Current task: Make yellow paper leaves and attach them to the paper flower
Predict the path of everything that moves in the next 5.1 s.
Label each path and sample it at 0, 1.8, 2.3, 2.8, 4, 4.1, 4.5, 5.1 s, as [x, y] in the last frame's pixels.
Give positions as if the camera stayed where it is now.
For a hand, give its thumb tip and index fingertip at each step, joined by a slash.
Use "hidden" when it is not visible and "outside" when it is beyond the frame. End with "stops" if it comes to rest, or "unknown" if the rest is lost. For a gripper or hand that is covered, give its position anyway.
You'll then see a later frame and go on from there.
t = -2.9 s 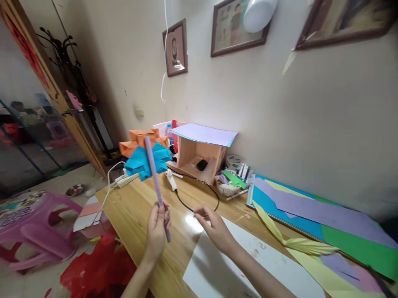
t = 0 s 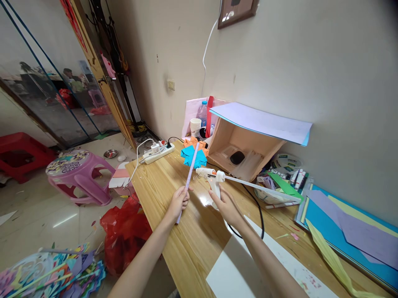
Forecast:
layered paper flower with purple stem: [195, 157] [247, 133] outside hidden outside outside outside outside
white hot glue gun: [213, 178] hidden [202, 164] stops
left hand: [189, 187]/[191, 191] [233, 211]/[233, 203] [361, 242]/[353, 235] unknown

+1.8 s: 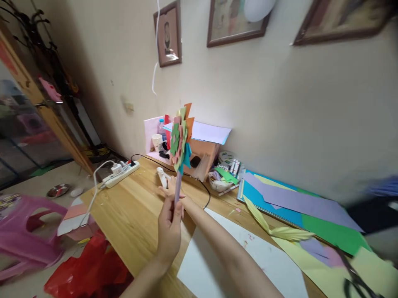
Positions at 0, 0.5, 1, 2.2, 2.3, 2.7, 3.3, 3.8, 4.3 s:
layered paper flower with purple stem: [181, 143] [260, 147] hidden [267, 156] [273, 159] [292, 170] [293, 170] [287, 160] [301, 184]
pleated yellow paper leaves: [272, 231] [272, 231] [264, 224] [260, 215] [262, 217] [262, 221] [262, 219] [283, 210] [375, 221]
left hand: [180, 201]/[182, 196] [253, 196]/[252, 194] unknown

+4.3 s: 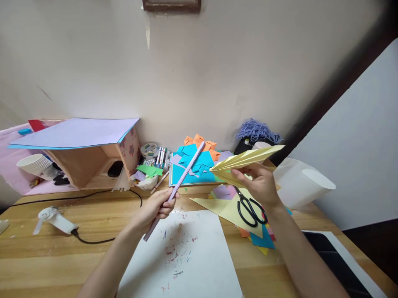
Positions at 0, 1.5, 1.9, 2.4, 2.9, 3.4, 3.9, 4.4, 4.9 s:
layered paper flower with purple stem: [194, 161] outside outside outside outside [235, 288] [237, 286] [236, 289] [236, 291]
pleated yellow paper leaves: [236, 166] [201, 263] [201, 261] [192, 252] [188, 256] [182, 259] [183, 254] [182, 257] [184, 258]
left hand: [176, 189]/[179, 198] [159, 244]/[149, 261] [157, 243]/[148, 258] [160, 237]/[150, 254] stops
right hand: [231, 171]/[230, 167] [217, 267]/[206, 255] [217, 262]/[207, 253] [220, 274]/[205, 262] [210, 274]/[203, 271] [189, 240]/[179, 237] [190, 240]/[182, 243] [192, 240]/[184, 248] [191, 241]/[188, 248]

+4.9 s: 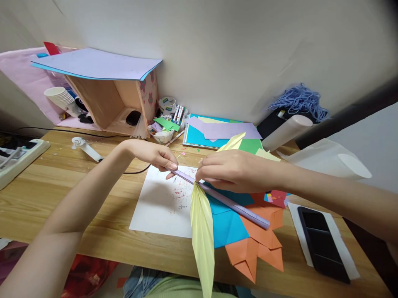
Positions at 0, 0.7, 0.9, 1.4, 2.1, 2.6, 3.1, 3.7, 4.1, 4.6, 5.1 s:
layered paper flower with purple stem: [241, 219] [244, 218] [244, 216] [240, 207] [233, 174] [206, 92] [199, 93] [185, 101] [184, 100] stops
pleated yellow paper leaves: [199, 189] [200, 186] [200, 186] [202, 182] [200, 165] [170, 90] [213, 113] [193, 118] [190, 118] [189, 121] [187, 120]
left hand: [178, 169]/[167, 182] [176, 167]/[166, 180] [177, 167]/[166, 179] [178, 165]/[166, 173] [175, 160]/[166, 170] [191, 138]/[190, 155] [196, 138]/[198, 138] [186, 123]/[187, 123] [185, 123]/[186, 123] stops
right hand: [207, 179]/[201, 184] [210, 176]/[194, 181] [212, 176]/[196, 181] [212, 175]/[195, 178] [237, 135]/[218, 133] [201, 139]/[190, 140] [201, 135]/[193, 134] [197, 139]/[191, 144] [195, 139]/[189, 144] stops

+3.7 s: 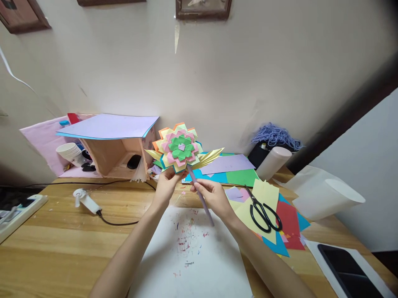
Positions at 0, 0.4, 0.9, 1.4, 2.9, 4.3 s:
layered paper flower with purple stem: [182, 151] [181, 150] [179, 152] [179, 152] [175, 153] [172, 158]
pleated yellow paper leaves: [190, 164] [187, 164] [187, 166] [185, 166] [181, 169] [178, 173]

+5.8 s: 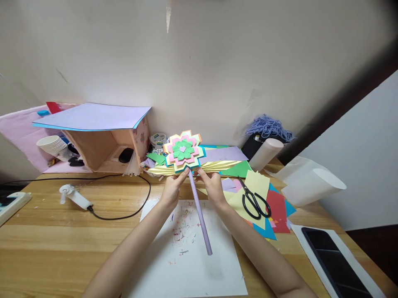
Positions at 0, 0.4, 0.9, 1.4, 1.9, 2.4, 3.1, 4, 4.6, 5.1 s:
layered paper flower with purple stem: [184, 154] [186, 154] [186, 153] [186, 154] [190, 155] [193, 156] [191, 156] [195, 156] [197, 153] [193, 157]
left hand: [190, 170]/[190, 168] [190, 170]/[190, 164] [191, 170]/[188, 163] [191, 172]/[191, 169] [194, 172]/[194, 168] [196, 173]/[193, 163] [194, 173]/[193, 165] [196, 173]/[200, 170] [179, 162]/[183, 170] unknown
right hand: [198, 168]/[194, 170] [199, 167]/[195, 171] [197, 169]/[193, 171] [198, 168]/[198, 179] [201, 169]/[203, 177] [206, 167]/[207, 176] [194, 177]/[192, 171] [195, 173]/[191, 173] [196, 170]/[193, 171] [193, 176]/[193, 180]

